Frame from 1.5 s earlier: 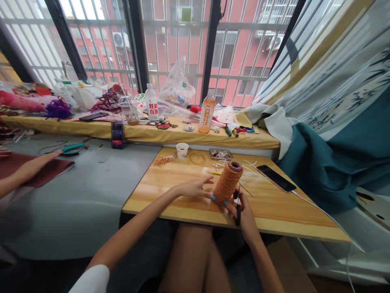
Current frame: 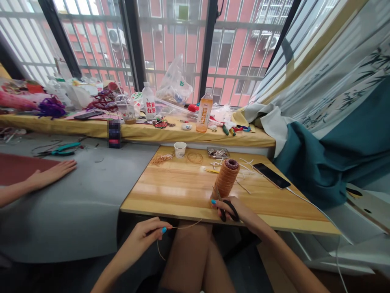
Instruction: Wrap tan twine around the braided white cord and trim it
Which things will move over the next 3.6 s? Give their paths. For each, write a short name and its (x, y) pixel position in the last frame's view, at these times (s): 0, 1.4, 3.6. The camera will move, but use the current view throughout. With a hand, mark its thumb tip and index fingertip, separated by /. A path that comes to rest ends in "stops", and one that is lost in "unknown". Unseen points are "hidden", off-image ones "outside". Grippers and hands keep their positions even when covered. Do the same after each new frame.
black-handled scissors: (225, 207) (214, 216) hidden
length of tan twine: (172, 228) (152, 226) (188, 155)
left hand: (165, 229)/(172, 228) (143, 228)/(150, 225) (194, 159)/(194, 152)
right hand: (212, 201)/(219, 215) (203, 221)/(211, 230) (216, 262)/(230, 221)

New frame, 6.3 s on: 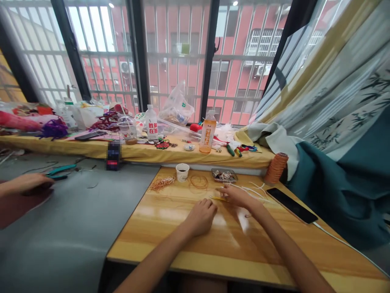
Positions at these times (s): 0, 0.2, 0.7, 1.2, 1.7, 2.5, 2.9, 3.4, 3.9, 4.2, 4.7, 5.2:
length of tan twine: (213, 202) (213, 204) (203, 192) (201, 191) (202, 189) (201, 191) (199, 187) (203, 190) (207, 192) (202, 186) (202, 185) (199, 189)
short braided white cord: (221, 190) (219, 191) (206, 192) (205, 190) (207, 190) (206, 191) (204, 188) (210, 192) (212, 187) (210, 184) (209, 183) (206, 186)
left hand: (212, 212)/(216, 211) (211, 210)/(216, 210) (202, 191)/(205, 195) (202, 190)/(202, 189) (200, 190)/(202, 187) (201, 191)/(205, 189) (198, 188)/(201, 184) (201, 190)/(206, 187) (207, 200)/(211, 195) (201, 188)/(204, 185) (199, 186)/(201, 184) (195, 189)/(198, 189)
right hand: (228, 194)/(222, 190) (220, 190)/(219, 191) (204, 185)/(204, 187) (204, 185)/(205, 189) (205, 187)/(204, 190) (205, 186)/(202, 190) (204, 186)/(202, 186) (207, 185)/(205, 189) (215, 180)/(214, 183) (216, 180)/(216, 181) (217, 180)/(217, 179) (211, 187)/(212, 185)

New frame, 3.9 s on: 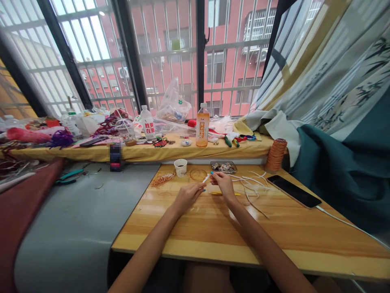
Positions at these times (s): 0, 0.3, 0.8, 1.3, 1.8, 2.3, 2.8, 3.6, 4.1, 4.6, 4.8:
length of tan twine: (204, 184) (198, 179) stops
short braided white cord: (207, 178) (205, 176) (204, 175) (202, 178) (202, 182) (201, 180) (202, 176) (200, 183) stops
left hand: (203, 191)/(208, 187) (197, 181)/(201, 178) (195, 179)/(198, 177) (193, 182)/(196, 183) (194, 180)/(194, 177) (194, 181)/(195, 179) stops
right hand: (211, 172)/(211, 175) (212, 172)/(212, 173) (212, 171)/(213, 171) (207, 179)/(209, 177) (208, 188)/(209, 185) (208, 180)/(208, 178) (208, 177)/(209, 176) (201, 184)/(198, 181) (201, 182)/(201, 186) stops

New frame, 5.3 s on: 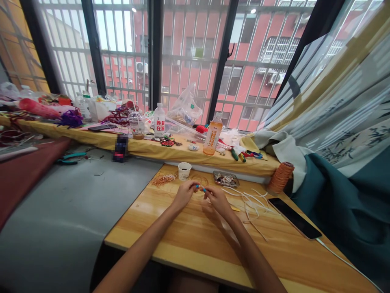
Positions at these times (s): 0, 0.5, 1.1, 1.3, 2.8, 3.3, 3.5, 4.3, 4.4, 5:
short braided white cord: (202, 189) (204, 191) (202, 189) (201, 191) (200, 195) (201, 195) (202, 197) (201, 194) stops
left hand: (196, 187)/(200, 186) (203, 191)/(204, 189) (199, 185)/(201, 184) (200, 187)/(201, 190) (200, 189)/(198, 193) (203, 193)/(201, 193) (201, 195)/(200, 194) (200, 192)/(200, 192) (199, 192)/(199, 193) (195, 189)/(201, 188)

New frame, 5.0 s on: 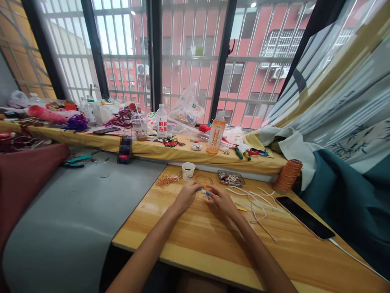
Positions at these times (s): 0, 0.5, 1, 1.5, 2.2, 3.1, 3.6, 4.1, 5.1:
length of tan twine: (202, 190) (203, 194) (203, 202) (209, 206) (209, 206) (211, 210) (213, 213) (214, 215) (213, 209)
short braided white cord: (205, 191) (204, 196) (205, 204) (211, 208) (213, 208) (215, 213) (217, 216) (218, 217) (215, 211)
left hand: (199, 189)/(206, 189) (201, 193)/(202, 195) (202, 202)/(202, 202) (205, 210)/(209, 209) (207, 207)/(206, 207) (206, 211)/(208, 210) (214, 216)/(217, 211) (214, 219)/(223, 215) (214, 211)/(212, 210)
right hand: (208, 193)/(204, 187) (208, 196)/(206, 199) (208, 203)/(207, 205) (214, 209)/(212, 212) (218, 211)/(214, 202) (220, 215)/(213, 210) (221, 215)/(214, 209) (221, 215)/(214, 209) (218, 216)/(213, 213)

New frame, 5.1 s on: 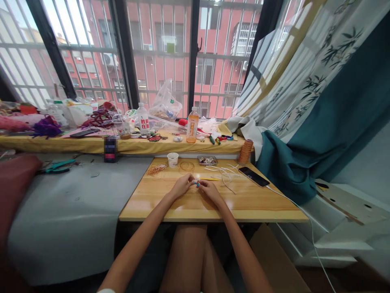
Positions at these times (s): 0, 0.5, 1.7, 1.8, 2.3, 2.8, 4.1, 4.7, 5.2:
right hand: (198, 184)/(195, 184) (199, 183)/(197, 181) (201, 182)/(202, 180) (202, 182)/(203, 180) (201, 181)/(201, 180) (201, 181)/(202, 180) (202, 182)/(199, 181) (199, 182)/(198, 186) (197, 186)/(198, 189)

